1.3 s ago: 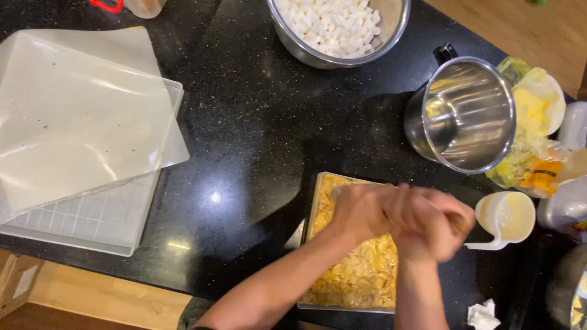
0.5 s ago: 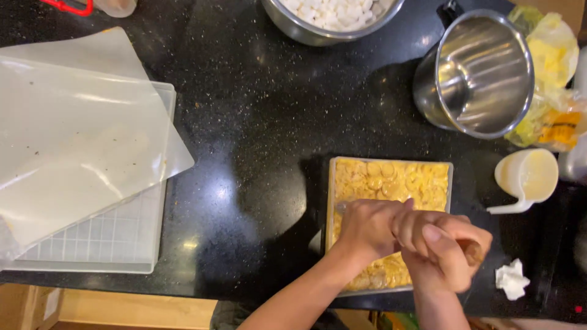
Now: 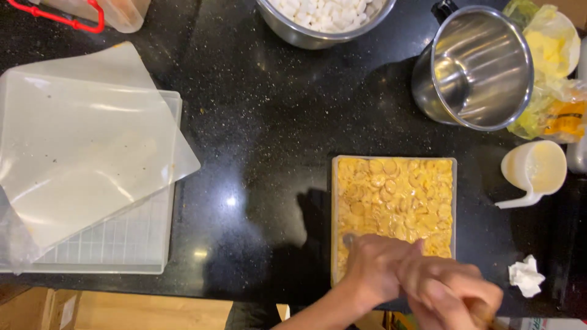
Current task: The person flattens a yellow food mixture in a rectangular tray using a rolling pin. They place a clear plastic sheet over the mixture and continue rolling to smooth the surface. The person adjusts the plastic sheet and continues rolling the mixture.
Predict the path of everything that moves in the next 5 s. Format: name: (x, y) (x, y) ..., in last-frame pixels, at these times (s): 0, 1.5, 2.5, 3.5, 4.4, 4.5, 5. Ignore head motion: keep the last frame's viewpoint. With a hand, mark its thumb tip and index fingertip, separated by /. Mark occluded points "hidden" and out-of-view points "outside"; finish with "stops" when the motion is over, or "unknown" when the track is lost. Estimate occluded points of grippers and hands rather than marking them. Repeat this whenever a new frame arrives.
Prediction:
wooden rolling pin: (477, 310) (350, 284) outside (451, 315) (458, 294) (455, 294) (453, 263)
crumpled clear plastic glove: (349, 241) hidden (379, 255) (348, 241) (359, 216) (360, 217) (360, 198)
left hand: (418, 247)/(397, 276) (373, 300)/(361, 289) (434, 276)/(423, 288) (407, 254)/(393, 272) (413, 234)/(397, 250) (415, 234)/(393, 252) (411, 211)/(394, 230)
right hand: (428, 286)/(450, 307) (489, 297)/(491, 253) (503, 320)/outside (418, 284)/(419, 309) (427, 263)/(425, 287) (424, 261)/(423, 287) (425, 230)/(423, 255)

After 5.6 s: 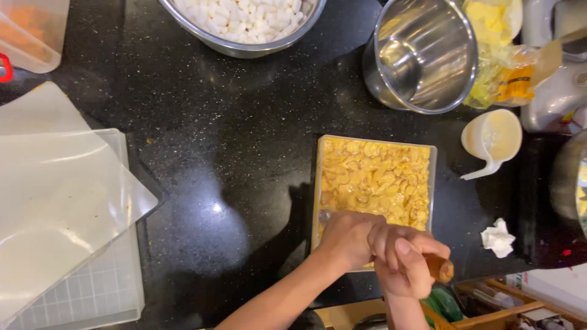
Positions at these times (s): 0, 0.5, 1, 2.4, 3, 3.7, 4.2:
wooden rolling pin: (435, 267) (421, 287) (426, 269) (426, 209) (449, 166) (440, 168) (486, 187)
crumpled clear plastic glove: (325, 217) (325, 233) (325, 216) hidden hidden hidden (349, 155)
left hand: (381, 235)/(374, 241) (380, 254)/(365, 261) (385, 230)/(376, 225) (379, 184)/(376, 170) (393, 162)/(389, 139) (385, 161)/(386, 137) (413, 163)/(414, 145)
right hand: (399, 244)/(406, 268) (385, 265)/(388, 290) (388, 249)/(392, 271) (388, 183)/(396, 211) (398, 148)/(413, 178) (395, 148)/(405, 174) (449, 166)/(443, 191)

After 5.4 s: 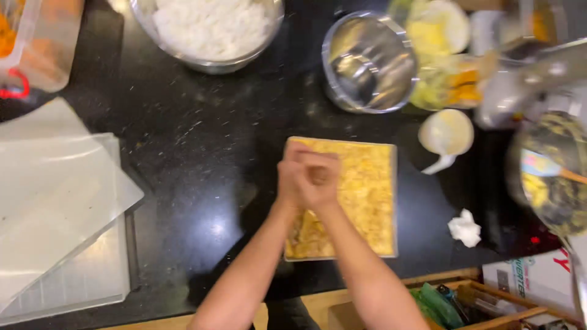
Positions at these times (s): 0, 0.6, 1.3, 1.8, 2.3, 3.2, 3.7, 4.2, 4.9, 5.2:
wooden rolling pin: (317, 174) (332, 253) (352, 259) (335, 181) (333, 125) (384, 192) (426, 183) (427, 154) (446, 262) (416, 246)
left hand: (310, 159)/(309, 148) (333, 223)/(324, 209) (342, 230)/(332, 214) (327, 161)/(331, 161) (333, 137)/(330, 133) (372, 173)/(366, 163) (397, 182)/(395, 161) (397, 176)/(403, 161) (405, 250)/(409, 224) (397, 243)/(397, 214)
right hand: (291, 163)/(300, 176) (324, 231)/(329, 246) (348, 248)/(368, 271) (335, 163)/(339, 181) (322, 108)/(332, 129) (374, 169)/(375, 189) (417, 158)/(412, 186) (422, 146)/(416, 166) (441, 232)/(437, 256) (411, 231)/(413, 253)

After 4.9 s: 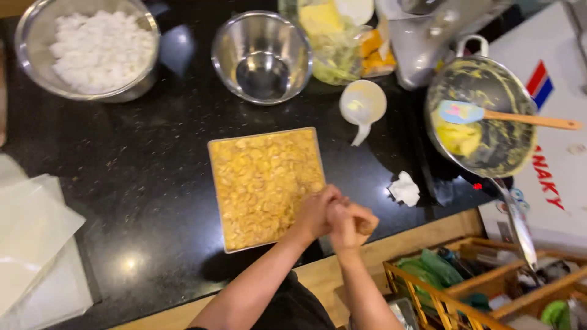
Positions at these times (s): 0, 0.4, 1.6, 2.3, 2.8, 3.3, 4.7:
wooden rolling pin: (363, 225) (342, 216) (361, 228) (302, 188) (252, 176) (284, 215) (196, 202)
left hand: (340, 223)/(340, 197) (329, 218)/(325, 191) (341, 228)/(339, 205) (291, 193)/(281, 177) (258, 171)/(258, 163) (277, 195)/(274, 189) (201, 187)/(214, 185)
right hand: (336, 199)/(340, 221) (332, 204)/(336, 223) (340, 214)/(344, 235) (275, 182)/(286, 203) (226, 176)/(235, 193) (262, 202)/(270, 217) (229, 167)/(222, 173)

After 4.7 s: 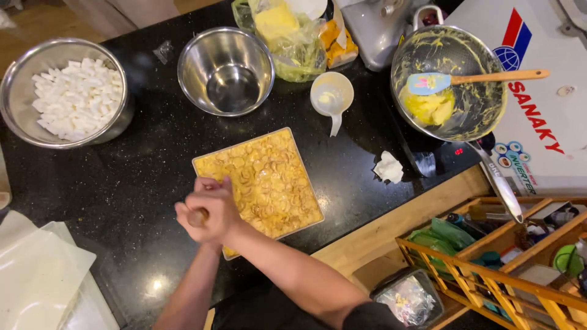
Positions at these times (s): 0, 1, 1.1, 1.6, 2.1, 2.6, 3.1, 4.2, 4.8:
wooden rolling pin: (198, 217) (293, 168) (296, 164) (279, 151) (239, 186) (278, 201) (315, 207) (258, 156) (250, 208)
left hand: (198, 203)/(211, 198) (295, 159)/(293, 156) (296, 155)/(292, 153) (273, 147)/(272, 145) (228, 169)/(236, 163) (268, 178)/(270, 178) (306, 201)/(299, 186) (254, 165)/(243, 151) (264, 241)/(246, 214)
right hand: (222, 179)/(217, 186) (272, 163)/(280, 177) (275, 159)/(283, 172) (259, 145)/(264, 158) (245, 155)/(246, 156) (262, 188)/(264, 192) (286, 200)/(295, 217) (230, 155)/(239, 169) (240, 198)/(241, 182)

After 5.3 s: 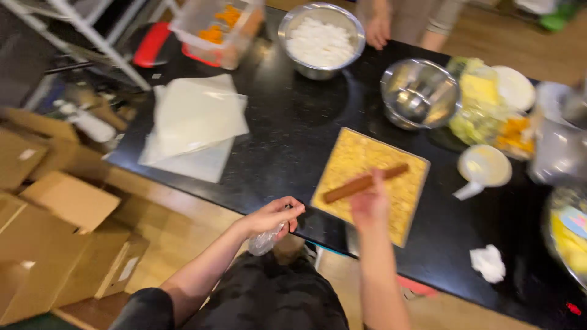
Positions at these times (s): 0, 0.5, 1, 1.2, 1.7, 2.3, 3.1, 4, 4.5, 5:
wooden rolling pin: (366, 183) (272, 160) (237, 97) (247, 94) (343, 239) (428, 207) (415, 235) (372, 182) (378, 167) (368, 173)
translucent plastic sheet: (200, 115) (200, 115) (189, 99) (202, 74) (311, 214) (365, 199) (361, 185) stops
crumpled clear plastic glove: (266, 238) (188, 170) (187, 154) (180, 145) (172, 153) stops
left hand: (301, 205)/(300, 209) (144, 135)/(162, 150) (209, 166)/(193, 157) (210, 164)/(184, 148) (294, 233)/(288, 197) (350, 153)/(343, 158) (325, 190)/(316, 178) (349, 180)/(350, 165) (372, 155)/(369, 134) (358, 184)/(357, 161)
right hand: (373, 169)/(368, 171) (254, 148)/(259, 153) (222, 87)/(225, 92) (228, 77)/(232, 81) (346, 210)/(352, 215) (429, 184)/(429, 192) (404, 218)/(408, 223) (350, 186)/(354, 171) (380, 150)/(403, 133) (364, 174)/(381, 157)

